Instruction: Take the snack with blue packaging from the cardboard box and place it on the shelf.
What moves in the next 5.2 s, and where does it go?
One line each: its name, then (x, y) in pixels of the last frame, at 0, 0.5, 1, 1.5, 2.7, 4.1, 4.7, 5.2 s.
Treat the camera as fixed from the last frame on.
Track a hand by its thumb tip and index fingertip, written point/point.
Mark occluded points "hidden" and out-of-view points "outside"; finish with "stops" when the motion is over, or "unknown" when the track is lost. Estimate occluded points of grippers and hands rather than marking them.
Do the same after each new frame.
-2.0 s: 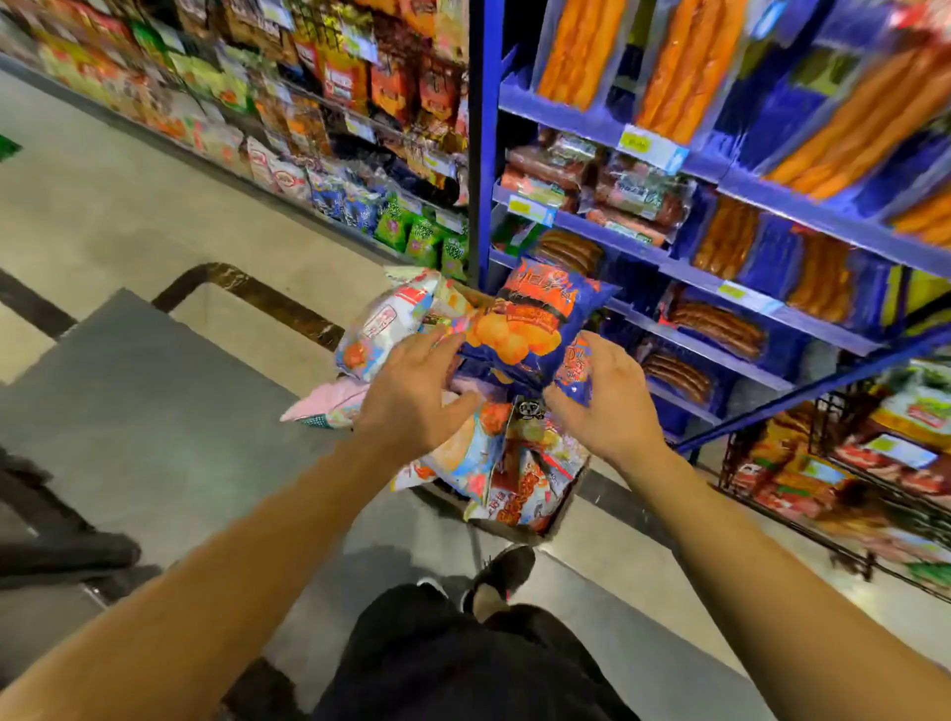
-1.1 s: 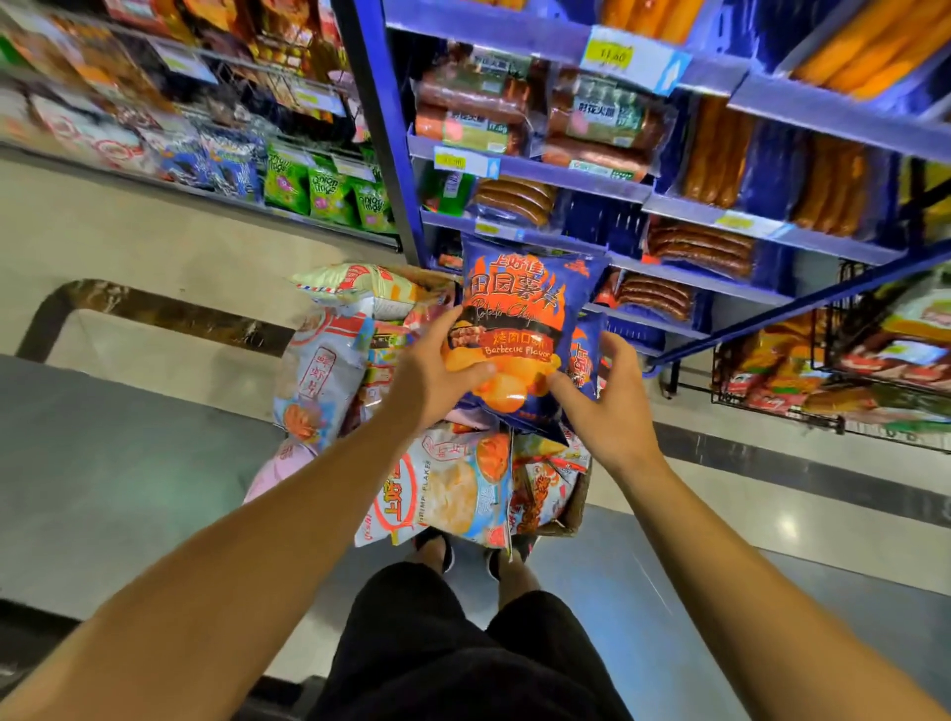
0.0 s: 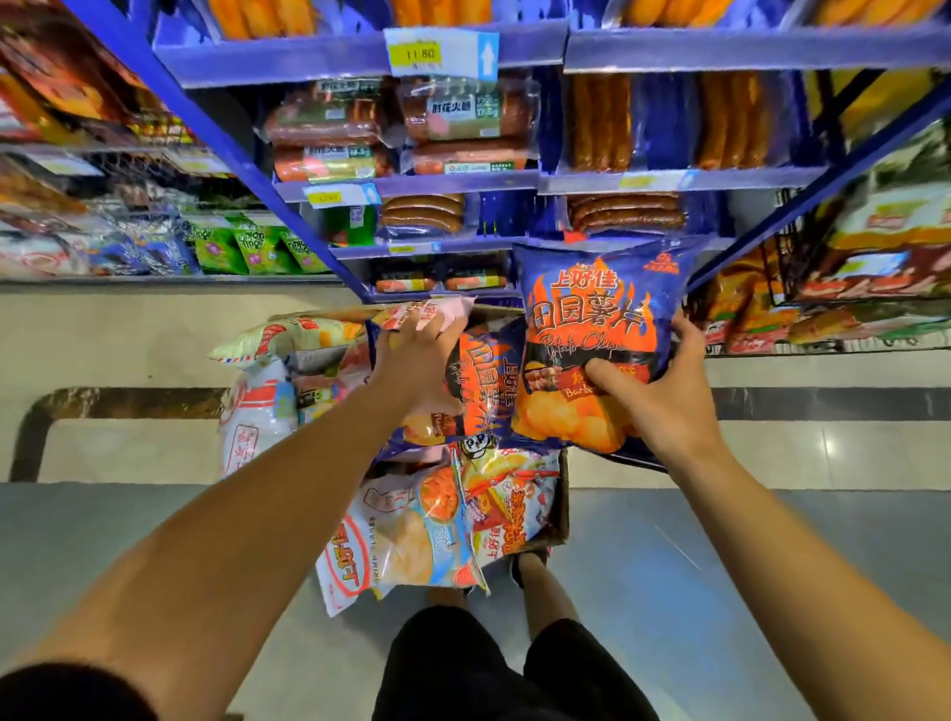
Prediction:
blue barbecue potato chip bag: (597, 345) (583, 317) (410, 309) (96, 523) hidden hidden hidden hidden
blue barbecue potato chip bag: (464, 384) (382, 320) (63, 409) outside hidden hidden hidden hidden
left hand: (459, 409)/(458, 314) (396, 332)/(338, 301) (80, 401)/outside outside unknown
right hand: (593, 366)/(657, 316) (573, 355)/(657, 296) (377, 394)/(467, 288) (34, 676)/(99, 517) unknown

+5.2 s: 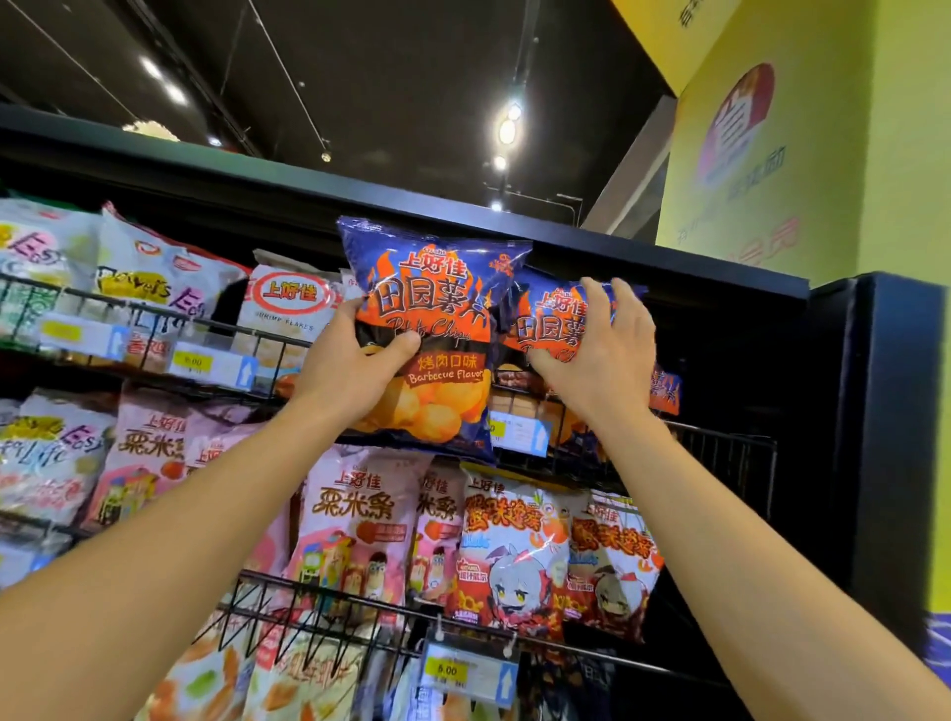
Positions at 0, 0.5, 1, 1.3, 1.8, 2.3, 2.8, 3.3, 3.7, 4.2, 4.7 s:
blue barbecue potato chip bag: (562, 357) (564, 364) (581, 387) (617, 389) stops
blue barbecue potato chip bag: (426, 334) (420, 335) (440, 340) (534, 334) (806, 317) (750, 362) (694, 396) (696, 405) (688, 403) (692, 412) (743, 421)
left hand: (413, 326)/(380, 297) (405, 319)/(373, 298) (423, 333)/(385, 298) (510, 347)/(461, 291) (650, 382)/(604, 303) (596, 392)/(599, 339) (592, 384)/(591, 332) (596, 385)/(589, 332) (589, 378)/(580, 318) (603, 380)/(594, 317) (625, 397)/(612, 326)
right hand: (534, 345)/(595, 276) (528, 363)/(547, 294) (515, 340)/(540, 307) (577, 296)/(581, 309) (783, 314)/(853, 286) (732, 349)/(793, 319) (687, 364)/(724, 372) (695, 391)/(731, 387) (637, 382)/(663, 321) (640, 373)/(678, 323) (668, 426)/(699, 356)

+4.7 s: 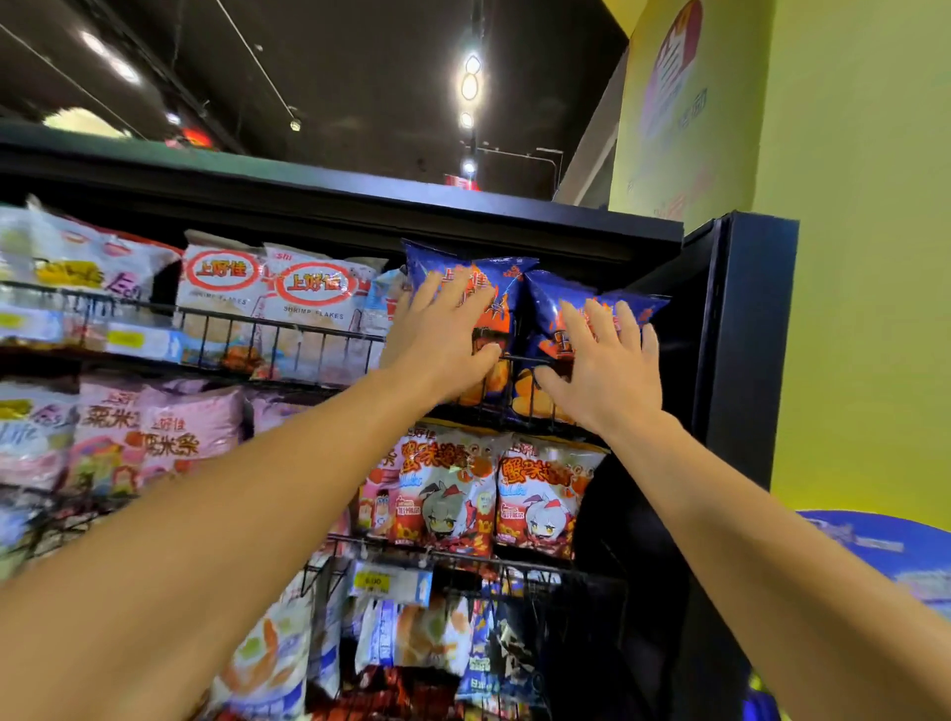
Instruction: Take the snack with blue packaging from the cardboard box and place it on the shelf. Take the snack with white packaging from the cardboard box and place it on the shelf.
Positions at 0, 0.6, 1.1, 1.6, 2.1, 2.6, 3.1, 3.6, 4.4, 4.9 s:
left hand: (497, 340)/(487, 278) outside/(462, 713) unknown
right hand: (539, 363)/(568, 300) outside unknown

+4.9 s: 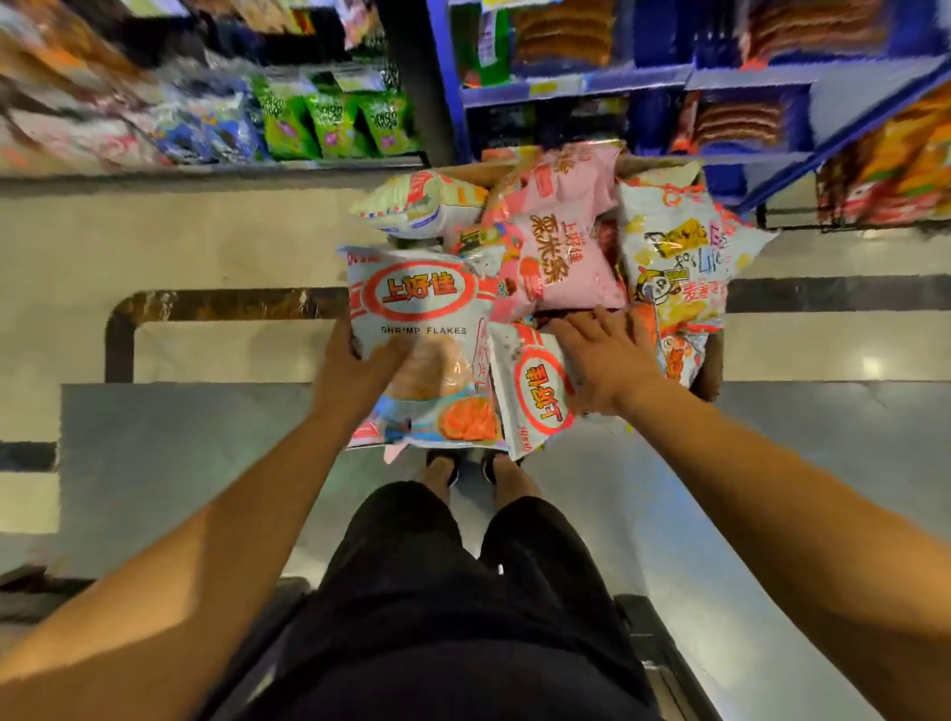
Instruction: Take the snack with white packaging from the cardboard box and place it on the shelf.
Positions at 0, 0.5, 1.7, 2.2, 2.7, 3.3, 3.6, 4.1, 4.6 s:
white shrimp flakes bag: (423, 349) (439, 335) outside hidden hidden hidden hidden hidden hidden
white shrimp flakes bag: (572, 375) (628, 362) outside hidden hidden hidden hidden hidden hidden
left hand: (408, 336)/(383, 313) (427, 327)/(399, 306) outside unknown
right hand: (559, 393)/(551, 315) (631, 338)/(644, 327) outside unknown

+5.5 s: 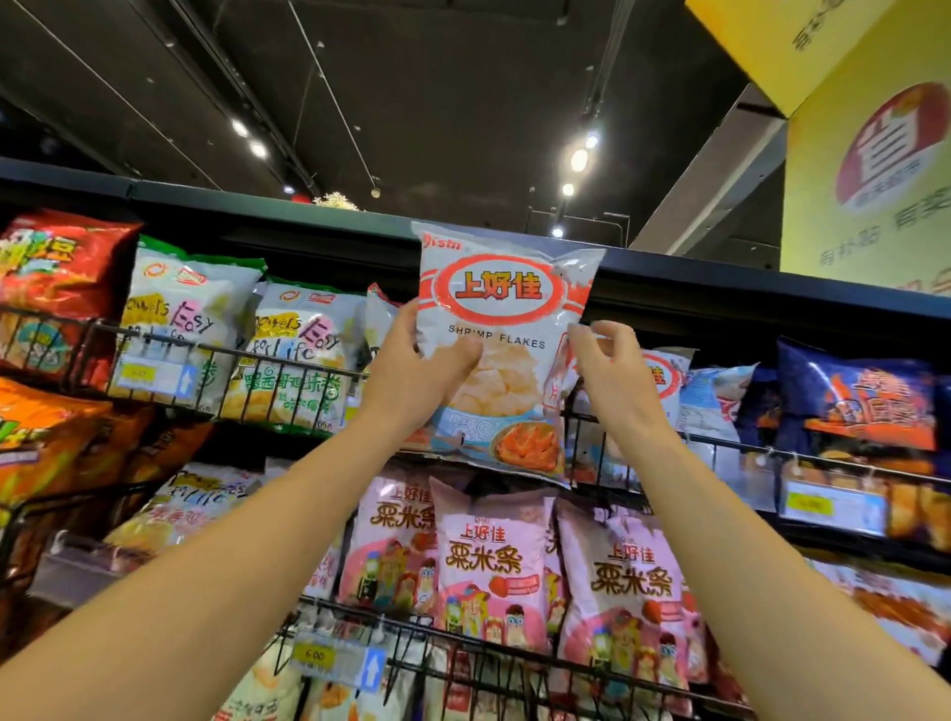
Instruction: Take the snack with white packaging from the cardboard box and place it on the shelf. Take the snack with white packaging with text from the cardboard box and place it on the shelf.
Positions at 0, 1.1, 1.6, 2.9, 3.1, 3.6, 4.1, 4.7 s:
white shrimp flakes bag: (498, 354) (644, 403) (649, 410) (671, 433) (671, 433) hidden hidden hidden
left hand: (479, 338)/(447, 304) (546, 402)/(531, 351) (552, 363)/(552, 315) (530, 607)/(511, 527) outside unknown
right hand: (572, 329)/(590, 324) (643, 373)/(693, 367) (626, 363)/(665, 310) (613, 619)/(623, 531) outside unknown

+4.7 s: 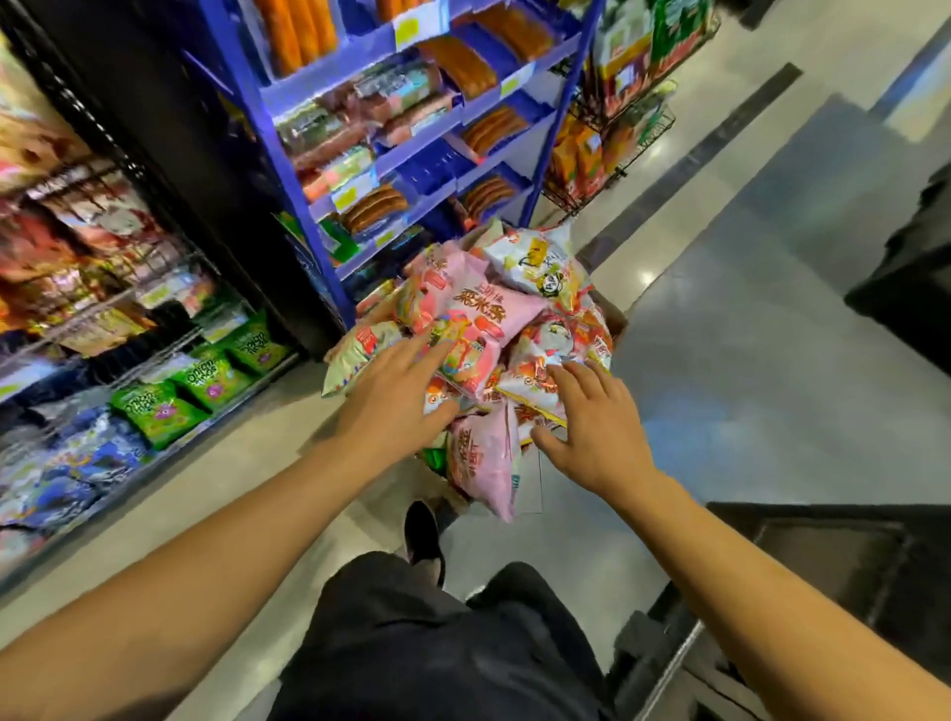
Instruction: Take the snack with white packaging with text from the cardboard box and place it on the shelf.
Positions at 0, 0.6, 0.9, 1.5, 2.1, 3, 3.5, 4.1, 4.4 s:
white Powers Easy Life snack bag: (535, 260) (535, 260) (538, 256) (557, 230) (502, 265) (504, 272) (503, 265) (346, 423) (194, 629)
white Powers Easy Life snack bag: hidden hidden hidden hidden (580, 234) (554, 249) (611, 207) (512, 259) (367, 341)
left hand: (459, 396)/(445, 330) (521, 318)/(498, 287) (531, 296)/(508, 273) (547, 257)/(519, 235) (533, 246)/(491, 244) (530, 252)/(498, 251) (538, 240)/(495, 253) (361, 411)/(336, 407) (200, 659)/(119, 684)
right hand: (534, 428)/(553, 373) (573, 323)/(581, 297) (563, 278)/(577, 249) (573, 245)/(592, 216) (568, 281)/(573, 260) (558, 265)/(562, 252) (616, 212)/(617, 206) (523, 256)/(515, 235) (387, 332)/(361, 299)

